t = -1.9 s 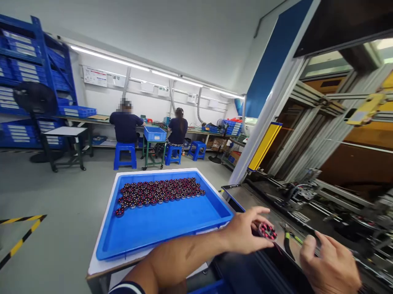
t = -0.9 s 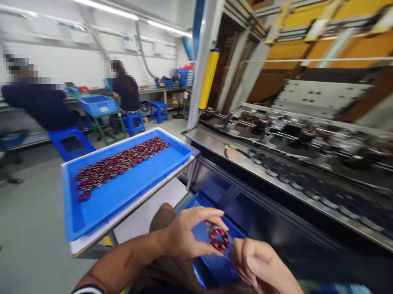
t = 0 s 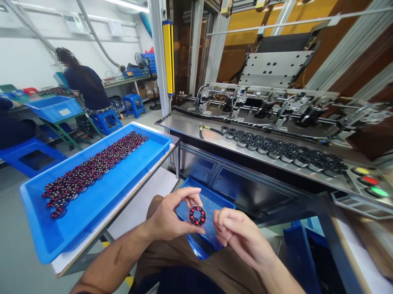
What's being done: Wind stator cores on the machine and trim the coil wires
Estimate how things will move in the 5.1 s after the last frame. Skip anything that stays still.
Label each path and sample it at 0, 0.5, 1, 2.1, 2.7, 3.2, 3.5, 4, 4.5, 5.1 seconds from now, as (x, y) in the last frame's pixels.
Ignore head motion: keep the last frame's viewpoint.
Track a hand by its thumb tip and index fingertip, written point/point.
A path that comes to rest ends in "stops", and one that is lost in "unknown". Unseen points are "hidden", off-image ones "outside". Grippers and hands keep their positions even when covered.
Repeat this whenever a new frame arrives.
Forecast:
stator wound with red wire: (197, 216) (195, 211) (205, 214) (206, 215) (206, 221) (206, 226) (207, 225) (203, 218) (207, 224) (206, 224)
left hand: (206, 235)/(200, 190) (204, 228)/(199, 187) (205, 229)/(204, 193) (215, 233)/(212, 205) (213, 236)/(213, 212) (212, 232)/(215, 214) (211, 231)/(215, 213) (210, 229)/(208, 208) (211, 232)/(214, 213) (209, 237)/(215, 216)
right hand: (220, 220)/(221, 231) (207, 244)/(207, 246) (219, 212)/(221, 227) (213, 234)/(215, 250) (221, 230)/(220, 240) (224, 219)/(219, 228) (218, 226)/(220, 220) (215, 227)/(215, 219) (223, 224)/(220, 236) (220, 234)/(214, 236)

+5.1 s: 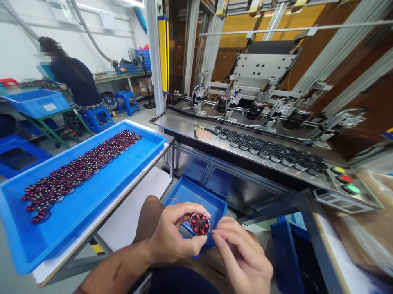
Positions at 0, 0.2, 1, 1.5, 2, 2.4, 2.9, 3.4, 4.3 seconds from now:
stator wound with red wire: (200, 224) (202, 225) (215, 233) (216, 230) (219, 225) (218, 217) (223, 240) (221, 234) (221, 242)
left hand: (203, 236)/(209, 215) (204, 236)/(211, 215) (224, 258)/(224, 221) (228, 261)/(217, 214) (218, 232)/(223, 219) (216, 239)/(219, 219) (216, 235)/(222, 232) (221, 260)/(208, 226) (230, 262)/(224, 229)
right hand: (213, 233)/(208, 236) (215, 244)/(210, 244) (230, 244)/(223, 248) (230, 234)/(225, 240) (234, 230)/(229, 236) (236, 225)/(230, 233) (241, 242)/(234, 246) (240, 229)/(234, 240) (231, 231)/(227, 248)

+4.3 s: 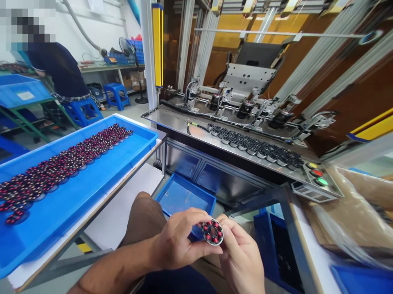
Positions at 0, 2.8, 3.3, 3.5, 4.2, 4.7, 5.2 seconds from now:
stator wound with red wire: (212, 232) hidden hidden hidden (200, 203) (209, 212) (208, 213)

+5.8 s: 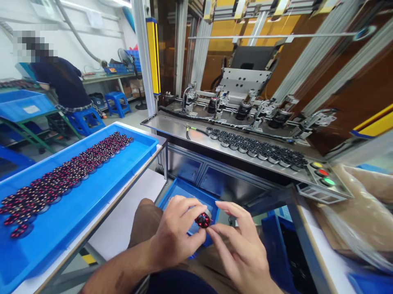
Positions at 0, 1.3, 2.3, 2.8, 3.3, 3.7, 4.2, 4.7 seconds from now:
stator wound with red wire: (203, 218) (199, 219) (181, 222) (150, 194) (152, 193) (161, 199) (205, 221) (203, 227)
green and black wire cutters: (192, 131) (192, 131) (192, 131) (190, 131) (194, 132) (212, 172) (219, 261) (216, 257)
left hand: (201, 220)/(208, 210) (205, 230)/(205, 210) (184, 231)/(187, 213) (153, 206)/(145, 191) (155, 202)/(151, 190) (164, 207)/(163, 197) (205, 230)/(208, 220) (204, 238)/(207, 226)
right hand: (215, 228)/(211, 230) (214, 236)/(214, 230) (204, 212)/(201, 220) (183, 134)/(193, 125) (190, 133)/(193, 131) (212, 172)/(200, 168) (216, 271)/(212, 237) (220, 269)/(215, 241)

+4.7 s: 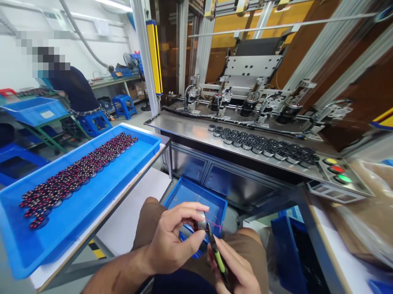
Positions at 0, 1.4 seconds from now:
left hand: (202, 232)/(204, 220) (199, 241)/(202, 216)
right hand: (220, 265)/(213, 236) (218, 260)/(208, 223)

